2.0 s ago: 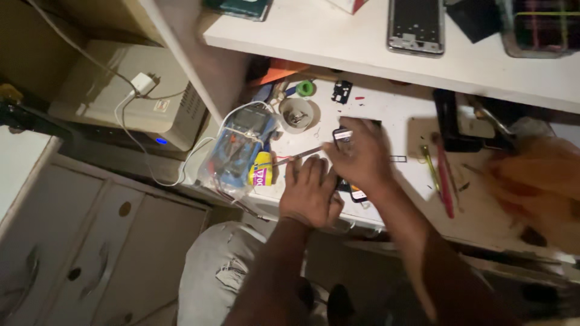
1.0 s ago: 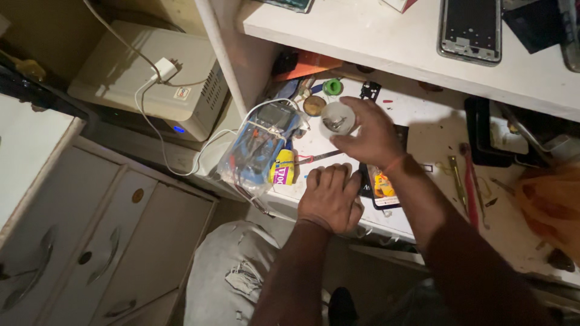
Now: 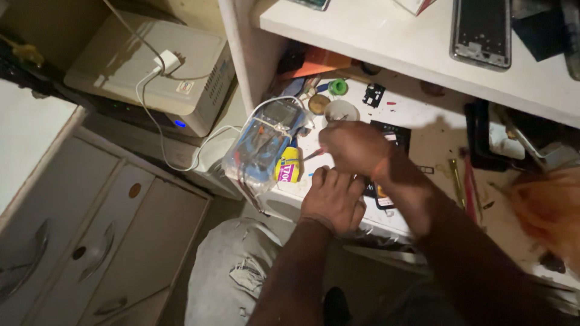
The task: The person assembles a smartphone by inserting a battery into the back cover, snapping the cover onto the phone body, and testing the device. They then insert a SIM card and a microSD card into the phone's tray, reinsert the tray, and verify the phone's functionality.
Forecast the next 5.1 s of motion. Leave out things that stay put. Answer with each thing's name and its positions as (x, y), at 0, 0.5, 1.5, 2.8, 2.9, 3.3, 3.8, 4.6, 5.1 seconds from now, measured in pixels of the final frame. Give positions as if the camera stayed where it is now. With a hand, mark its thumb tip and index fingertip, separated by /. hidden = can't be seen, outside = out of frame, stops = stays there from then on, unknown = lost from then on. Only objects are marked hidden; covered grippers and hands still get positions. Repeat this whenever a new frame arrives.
metal tweezers: (319, 152) (340, 150) (346, 144) stops
blue multimeter in plastic bag: (265, 142) (265, 142) (272, 134) (272, 133) (271, 133) (266, 143) (273, 144) (268, 142) (263, 146)
yellow glue tube: (289, 165) (289, 165) (286, 160) (288, 149) (287, 151) (286, 110) (275, 108) (270, 110) (270, 110)
black SIM tray: hidden hidden hidden hidden hidden (283, 152) (283, 152) (283, 152) (295, 167)
left hand: (360, 203)/(357, 182) (360, 203)/(356, 179) (297, 181)/(271, 127) (276, 156)/(277, 139) (272, 151)/(275, 142) (271, 105)/(267, 94) (268, 142)/(276, 123) (280, 181)/(282, 163) (303, 200)/(307, 181)
right hand: (330, 151)/(327, 149) (350, 145)/(345, 130) (378, 178)/(376, 166) (355, 190)/(355, 180) (354, 190)/(354, 179) (355, 189)/(355, 180) (351, 192)/(350, 183) (351, 192)/(349, 182) (345, 194)/(344, 186)

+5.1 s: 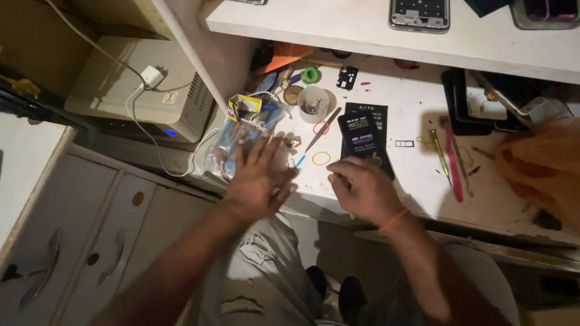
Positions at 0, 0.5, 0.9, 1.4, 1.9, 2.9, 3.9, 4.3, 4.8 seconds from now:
black SIM tray: (282, 158) (296, 171) (294, 174) (345, 156) (366, 145) (372, 141) (372, 146) (369, 144) (369, 149)
small SIM card: hidden hidden hidden hidden (377, 146) (413, 132) (384, 141) (384, 142) (379, 148)
left hand: (293, 189)/(295, 170) (296, 194)/(298, 168) (290, 191)/(295, 189) (336, 144)/(339, 145) (353, 142)/(359, 143) (363, 153)/(363, 140) (363, 149)/(368, 146) (355, 139)/(362, 147) (356, 142)/(361, 150)
right hand: (332, 178)/(330, 170) (308, 194)/(304, 174) (314, 195)/(313, 195) (407, 140)/(400, 146) (390, 144)/(386, 141) (412, 135)/(414, 130) (395, 145)/(394, 140) (388, 149)/(387, 142) (384, 154)/(384, 146)

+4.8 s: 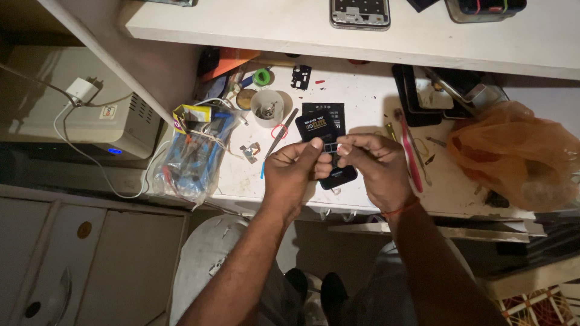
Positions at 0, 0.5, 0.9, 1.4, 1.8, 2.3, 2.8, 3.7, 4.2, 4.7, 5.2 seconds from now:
black SIM tray: (330, 148) (330, 149) (328, 145) (329, 144) (329, 146) (330, 147) (330, 148) (298, 142) (293, 138) (296, 128) (298, 130)
small SIM card: (340, 146) (340, 146) (342, 143) (340, 141) (335, 143) (336, 143) (335, 143) (299, 142) (293, 137) (296, 128) (299, 130)
left hand: (316, 142)/(322, 149) (318, 143)/(323, 148) (316, 142)/(321, 148) (317, 142)/(323, 146) (321, 146)/(328, 147) (323, 148)/(331, 149) (323, 149)/(330, 149) (294, 140)/(297, 143) (287, 138)/(291, 139) (289, 127)/(296, 129) (292, 129)/(299, 132)
right hand: (345, 151)/(344, 144) (344, 153)/(342, 140) (347, 147)/(349, 139) (346, 145)/(347, 139) (339, 148)/(338, 138) (340, 147)/(337, 142) (339, 149)/(337, 143) (315, 166)/(333, 142) (320, 173)/(337, 139) (326, 173)/(335, 125) (327, 174)/(342, 122)

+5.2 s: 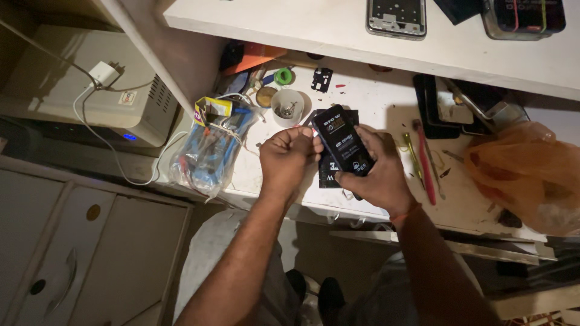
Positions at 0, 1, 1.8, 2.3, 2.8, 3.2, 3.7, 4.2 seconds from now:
smartphone with blue back: (344, 145) (344, 147) (345, 147) (340, 154) (336, 146) (330, 141) (330, 141) (338, 137)
left hand: (308, 130)/(315, 134) (309, 136)/(307, 129) (314, 134)/(315, 114) (312, 133)/(317, 116) (309, 133)/(350, 139) (299, 128)/(342, 131) (298, 129)/(345, 134) (315, 136)/(344, 136)
right hand: (339, 178)/(358, 128) (345, 180)/(362, 124) (342, 182)/(356, 128) (335, 188)/(347, 136) (330, 179)/(358, 128) (322, 173)/(352, 132) (321, 172)/(353, 132) (328, 166)/(362, 128)

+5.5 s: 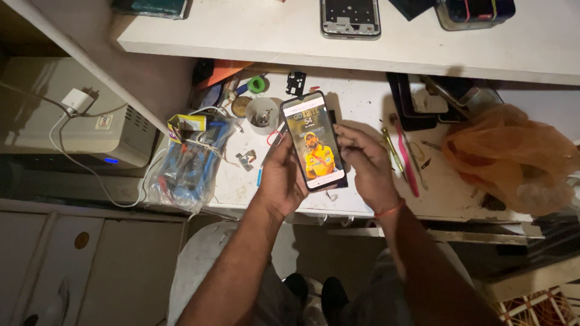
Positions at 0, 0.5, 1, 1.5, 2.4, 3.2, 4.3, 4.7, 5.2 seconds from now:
smartphone with blue back: (313, 141) (312, 142) (311, 153) (317, 150) (313, 152) (313, 152) (315, 153) (324, 148) (343, 156)
yellow rubber band: (378, 141) (378, 141) (378, 141) (378, 141) (376, 139) (341, 157) (355, 145) (358, 138) (386, 127)
left hand: (288, 131)/(321, 127) (287, 133)/(317, 131) (293, 143)/(312, 139) (316, 163)/(311, 134) (317, 143)/(313, 133) (336, 149)/(333, 154) (316, 154)/(305, 150) (318, 149)/(316, 139) (338, 167)/(334, 153)
right hand: (346, 151)/(337, 127) (342, 154)/(334, 129) (334, 154)/(328, 144) (384, 132)/(383, 129) (386, 141)/(381, 144) (345, 156)/(345, 154) (327, 166)/(337, 153) (347, 148)/(346, 138) (366, 141)/(362, 132)

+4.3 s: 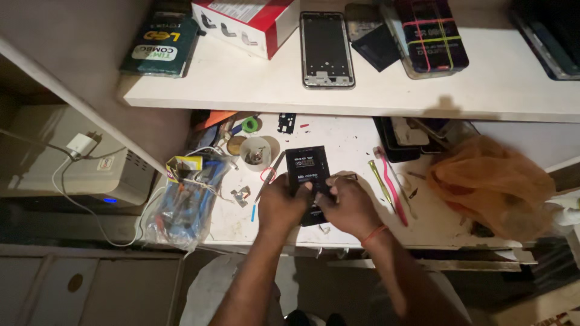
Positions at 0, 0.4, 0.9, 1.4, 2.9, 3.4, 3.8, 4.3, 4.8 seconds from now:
smartphone with blue back: (307, 186) (316, 181) (333, 188) (312, 188) (321, 220) (323, 221) (324, 220) (324, 220) (319, 211)
yellow rubber band: (344, 177) (346, 172) (369, 162) (369, 173) (359, 217) (353, 219) (354, 215) (355, 214) (344, 207)
left hand: (309, 187)/(298, 183) (311, 182)/(309, 172) (330, 200)/(325, 186) (325, 210)/(323, 159) (332, 250)/(361, 210) (332, 244)/(348, 210) (333, 241)/(349, 208) (334, 243)/(350, 211) (326, 226)/(338, 195)
right hand: (321, 198)/(329, 184) (338, 180)/(337, 170) (354, 174)/(350, 165) (365, 170)/(350, 160) (349, 248)/(332, 198) (353, 245)/(334, 199) (365, 239)/(337, 194) (366, 204)/(357, 196) (349, 193)/(338, 203)

